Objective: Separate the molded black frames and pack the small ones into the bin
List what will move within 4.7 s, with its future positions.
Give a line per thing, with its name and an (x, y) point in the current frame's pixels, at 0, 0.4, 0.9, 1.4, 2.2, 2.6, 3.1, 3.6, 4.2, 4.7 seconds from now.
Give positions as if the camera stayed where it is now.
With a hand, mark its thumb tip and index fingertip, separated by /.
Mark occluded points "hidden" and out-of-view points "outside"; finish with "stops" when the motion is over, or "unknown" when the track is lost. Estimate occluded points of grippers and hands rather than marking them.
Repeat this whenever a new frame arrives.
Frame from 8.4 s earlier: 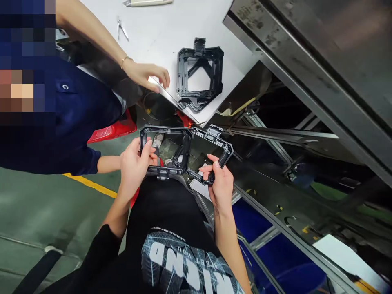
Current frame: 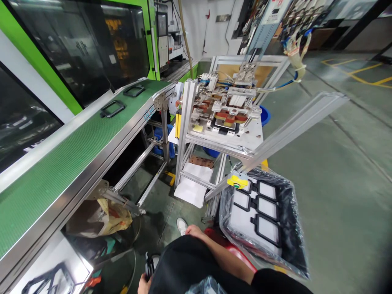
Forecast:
black molded frame with hinge tab: hidden (143, 217) (149, 208) (148, 214) (142, 209) (143, 208) (157, 195) (129, 210) (151, 208) (158, 212)
black molded frame with hinge tab: hidden hidden (164, 211) (196, 180) (164, 181) (167, 181) (177, 171) (157, 188) (186, 203) (188, 218)
right hand: (180, 226)/(183, 226) (165, 201)/(165, 190) (183, 202)/(182, 196) (216, 189)/(204, 187) (173, 204)/(176, 196) (178, 199)/(180, 195) (185, 204)/(183, 185) (159, 187)/(156, 189) (180, 207)/(187, 207) (195, 211)/(192, 215)

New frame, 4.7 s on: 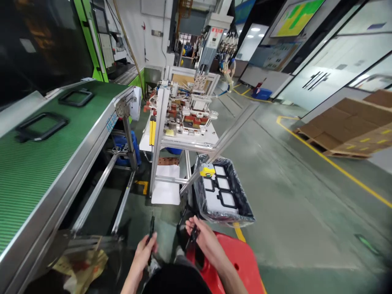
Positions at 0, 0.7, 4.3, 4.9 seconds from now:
black molded frame with hinge tab: (151, 235) (188, 186) hidden hidden
black molded frame with hinge tab: (189, 227) (218, 198) hidden hidden
left hand: (157, 232)/(156, 240) (195, 196)/(187, 194) (132, 277)/(136, 270) (49, 219)/(53, 204)
right hand: (195, 217)/(190, 220) (227, 190)/(222, 194) (184, 170)/(178, 166) (94, 144)/(85, 145)

